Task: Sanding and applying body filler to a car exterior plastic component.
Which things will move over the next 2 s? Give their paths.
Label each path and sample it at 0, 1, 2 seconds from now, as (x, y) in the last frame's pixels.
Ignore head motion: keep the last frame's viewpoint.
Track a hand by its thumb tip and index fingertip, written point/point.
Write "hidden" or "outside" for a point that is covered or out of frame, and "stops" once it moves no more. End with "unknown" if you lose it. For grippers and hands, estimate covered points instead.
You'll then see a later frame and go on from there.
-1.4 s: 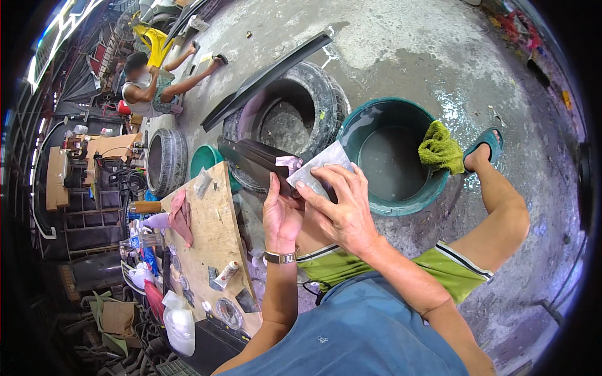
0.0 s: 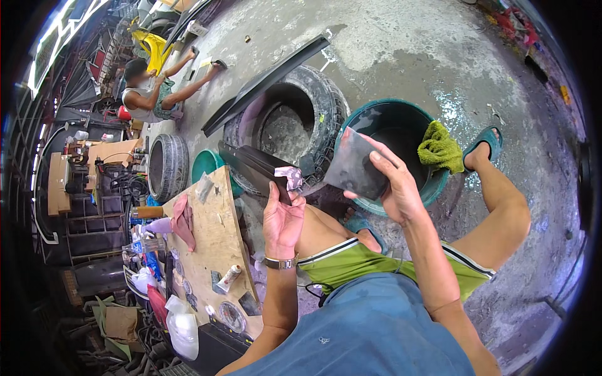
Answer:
long black plastic car trim panel: (256, 166) (263, 173) (287, 177)
flat metal filler spreader: (357, 165) (326, 193) (423, 223)
left hand: (268, 184)/(277, 178) (275, 195)/(287, 183) (336, 198)/(339, 188)
right hand: (375, 153)/(359, 139) (334, 178)/(327, 175) (451, 208)/(429, 199)

